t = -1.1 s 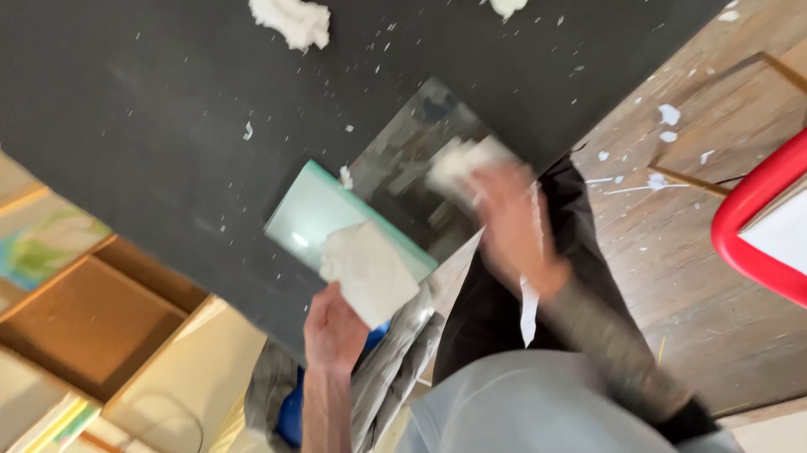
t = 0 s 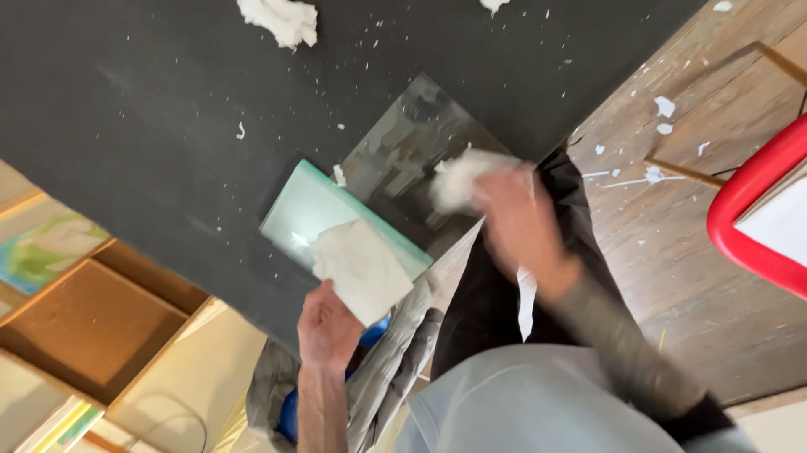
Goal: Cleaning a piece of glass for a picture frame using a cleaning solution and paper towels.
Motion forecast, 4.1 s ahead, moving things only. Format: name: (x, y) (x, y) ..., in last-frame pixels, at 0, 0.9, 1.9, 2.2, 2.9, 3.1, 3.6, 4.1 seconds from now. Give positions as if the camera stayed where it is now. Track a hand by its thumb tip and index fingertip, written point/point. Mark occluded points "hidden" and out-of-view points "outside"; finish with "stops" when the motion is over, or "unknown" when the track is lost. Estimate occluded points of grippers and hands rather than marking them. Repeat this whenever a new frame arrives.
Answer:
clear glass pane: (395, 199) (396, 199) (393, 216) (385, 214) (387, 219) (393, 227) (396, 238) (389, 248)
crumpled white paper towel: (469, 180) (443, 258) (436, 275) (415, 297) (498, 158) (559, 208) (427, 141) (343, 230)
folded white paper towel: (361, 268) (364, 267) (357, 282) (350, 283) (355, 290) (360, 295) (363, 316) (354, 329)
left hand: (324, 286)/(349, 261) (328, 283)/(343, 292) (324, 300)/(337, 322) (319, 311)/(333, 316) (319, 312)/(331, 327) (324, 314)/(342, 329) (323, 330)/(348, 314) (316, 343)/(342, 327)
right hand: (480, 220)/(465, 203) (439, 298)/(430, 299) (462, 272)/(451, 268) (446, 300)/(422, 299) (525, 197)/(499, 169) (573, 225)/(558, 210) (463, 141)/(452, 130) (413, 205)/(388, 179)

